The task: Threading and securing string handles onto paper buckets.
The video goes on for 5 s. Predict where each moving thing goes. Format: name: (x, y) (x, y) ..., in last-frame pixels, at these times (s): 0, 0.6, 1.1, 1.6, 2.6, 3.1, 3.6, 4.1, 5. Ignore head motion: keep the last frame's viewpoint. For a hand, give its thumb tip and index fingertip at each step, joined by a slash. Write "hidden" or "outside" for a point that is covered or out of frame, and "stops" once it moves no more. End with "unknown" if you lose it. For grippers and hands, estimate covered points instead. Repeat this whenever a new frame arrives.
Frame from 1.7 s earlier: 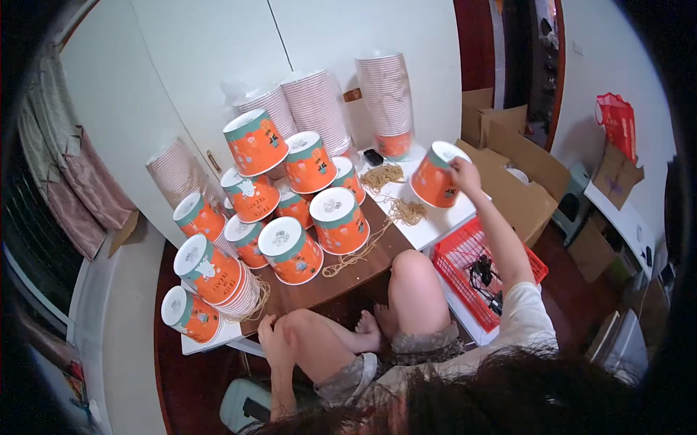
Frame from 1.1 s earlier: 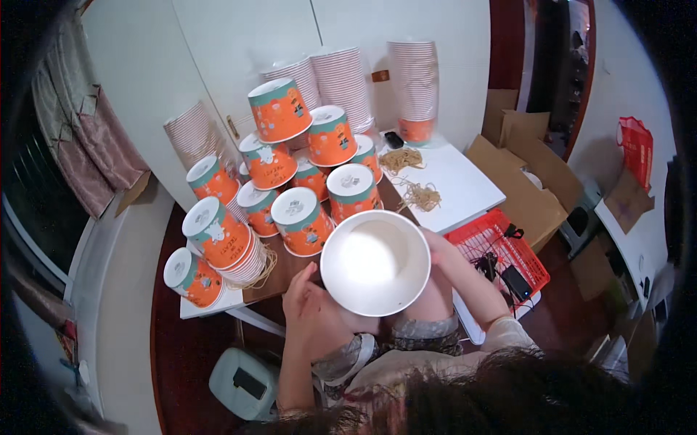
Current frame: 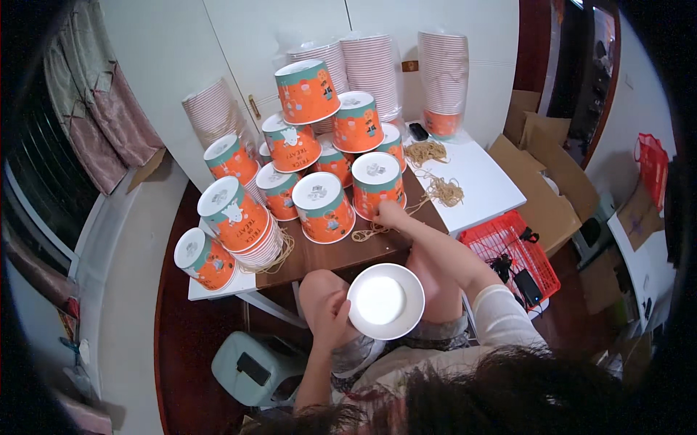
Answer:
piece of tan twine: (374, 229) (377, 186) (367, 136) (324, 151) (391, 167) (376, 162) (431, 244) (393, 293) (377, 315)
left hand: (347, 304)/(344, 297) (347, 288)/(343, 280) (357, 265)/(350, 255) (348, 237)/(336, 222) (351, 241)/(350, 233) (380, 239)/(385, 238) (346, 256)/(340, 242) (372, 313)/(377, 304) (372, 316)/(367, 306)
right hand: (372, 222)/(376, 218) (369, 153)/(369, 158) (331, 73)/(330, 81) (294, 91)/(293, 98) (386, 121)/(375, 125) (377, 81)/(363, 87) (477, 207)/(468, 208) (398, 285)/(395, 285) (386, 334)/(385, 325)

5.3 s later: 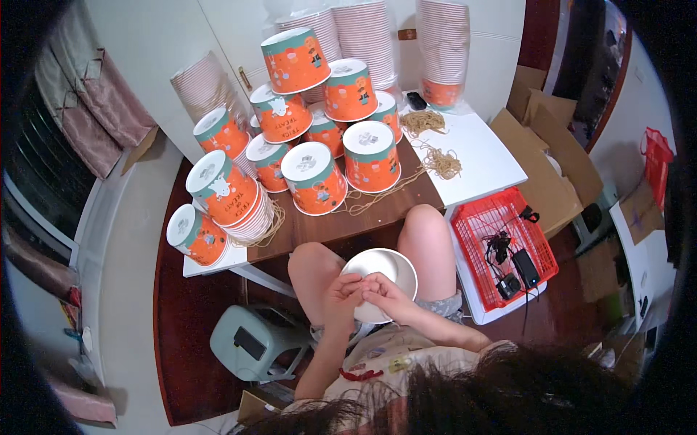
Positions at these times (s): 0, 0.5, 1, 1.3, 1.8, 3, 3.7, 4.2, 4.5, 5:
orange and teal paper bucket: (380, 281) (378, 289) (378, 294) (380, 297) (383, 302) stops
piece of tan twine: (363, 285) (364, 273) (354, 294) (352, 300) (354, 304) (352, 305) (350, 308) (349, 311) (345, 313) (345, 300)
left hand: (361, 289)/(355, 276) (348, 272)/(345, 264) (344, 306)/(340, 295) (347, 314)/(341, 302) (349, 318)/(343, 307) (349, 317)/(345, 306) (340, 315)/(345, 307) (342, 314)/(342, 310) (326, 314)/(327, 313) (335, 302)/(339, 301)
right hand: (365, 294)/(362, 285) (366, 273)/(366, 275) (359, 294)/(358, 291) (354, 301)/(351, 297) (356, 306)/(355, 303) (353, 308)/(356, 305) (352, 309)/(352, 307) (353, 314)/(352, 308) (360, 320)/(356, 305) (348, 308)/(345, 297)

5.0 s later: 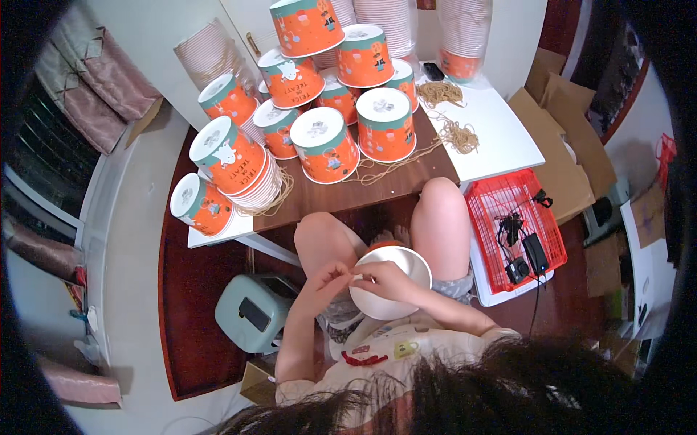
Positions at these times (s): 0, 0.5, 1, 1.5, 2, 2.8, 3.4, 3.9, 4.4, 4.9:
orange and teal paper bucket: (391, 281) (387, 263) stops
piece of tan twine: (354, 275) (351, 236) (356, 236) (359, 253) (351, 263) (353, 259) (354, 259) (354, 259) (355, 260) (355, 266)
left hand: (343, 277)/(347, 276) (349, 250)/(352, 245) (353, 251)/(356, 251) (351, 255)/(355, 254) (346, 262)/(347, 260) (350, 273)/(350, 266) (346, 263)/(345, 259) (349, 264)/(346, 262) stops
right hand: (356, 283)/(354, 272) (355, 244)/(354, 246) (360, 231)/(356, 226) (360, 261)/(358, 257) (354, 282)/(354, 279) (353, 261)/(355, 259) (352, 261)/(355, 260) (354, 261)/(356, 260) (358, 264)/(356, 261) (359, 268)/(360, 264)

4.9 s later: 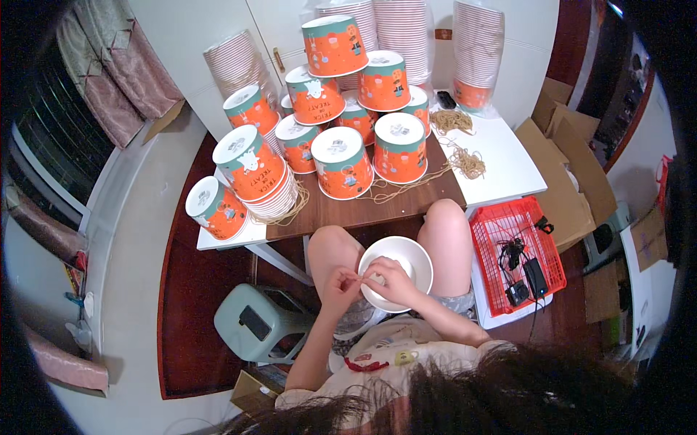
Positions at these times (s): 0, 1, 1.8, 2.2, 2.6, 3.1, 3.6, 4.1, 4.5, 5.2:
piece of tan twine: (364, 278) (365, 280) (360, 283) (365, 292) (366, 296) (366, 297) (363, 296) (363, 295) (364, 296) (366, 300)
left hand: (359, 281)/(354, 276) (360, 282)/(355, 278) (350, 280)/(347, 278) (356, 295)/(357, 288) (361, 297)/(362, 294) (361, 300)/(358, 297) (358, 302)/(356, 297) (358, 300)/(356, 297) stops
right hand: (368, 280)/(369, 276) (368, 283)/(368, 281) (366, 287)/(362, 288) (371, 294)/(368, 292) (371, 297)/(369, 295) stops

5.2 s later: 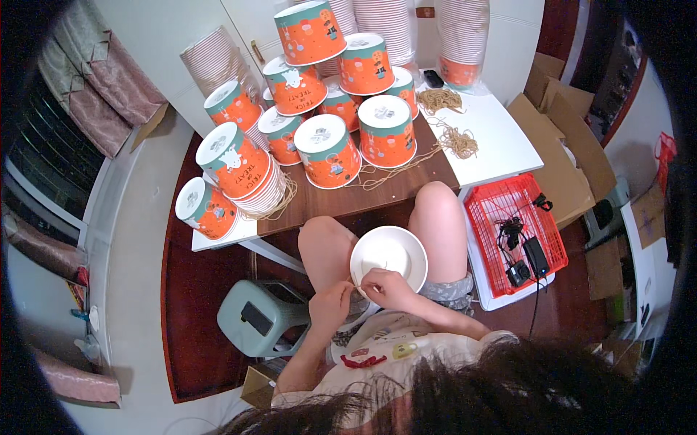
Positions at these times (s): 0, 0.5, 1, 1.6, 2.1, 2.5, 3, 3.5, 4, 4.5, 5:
orange and teal paper bucket: (389, 264) (389, 264) (389, 264) (389, 264) (389, 264) (389, 264) (389, 264) (392, 272) (390, 274) (389, 263) (383, 288)
piece of tan twine: (360, 290) (359, 300) (356, 303) (355, 303) (356, 303) (355, 302) (347, 304) (353, 310) (384, 311) (412, 263) (412, 264)
left hand: (349, 288)/(349, 287) (341, 292)/(342, 287) (353, 321)/(357, 323) (354, 322)/(357, 324) (355, 321)/(356, 323) (355, 316)/(357, 320) (346, 284)/(347, 289) (354, 285)/(353, 290) (351, 290)/(353, 299) (360, 266)/(357, 262) (399, 259)/(400, 248)
right hand: (366, 290)/(366, 288) (373, 323)/(367, 314) (366, 355)/(358, 351) (365, 354)/(359, 350) (366, 355)/(358, 351) (365, 355)/(359, 351) (359, 365)/(351, 364) (359, 378)/(356, 377) (437, 364)/(422, 369) (471, 280)/(456, 288) (424, 263)/(407, 248)

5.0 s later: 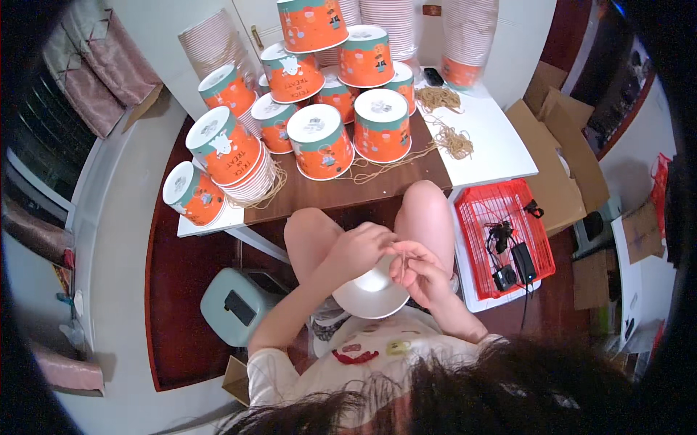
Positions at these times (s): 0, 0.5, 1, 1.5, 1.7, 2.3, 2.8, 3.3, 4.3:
orange and teal paper bucket: (370, 286) (364, 276) (375, 276) (374, 277) (374, 276) (374, 276) (378, 278) (378, 264) (378, 264)
piece of tan twine: (401, 263) (385, 265) (383, 283) (388, 283) (393, 279) (392, 279) (398, 278) (353, 278) (350, 272)
left hand: (387, 257)/(389, 245) (380, 294)/(381, 288) (342, 306)/(338, 303) (338, 299)/(332, 297) (328, 292)/(326, 289) (329, 290)/(329, 281) (326, 287)/(327, 283) (319, 278)/(320, 275) (340, 279)/(339, 278)
right hand: (413, 263)/(396, 246) (398, 260)/(383, 245) (354, 299)/(349, 288) (345, 294)/(345, 291) (346, 285)/(346, 281) (341, 285)/(343, 282) (353, 310)/(347, 283) (366, 291)/(360, 277) (365, 280)/(366, 278)

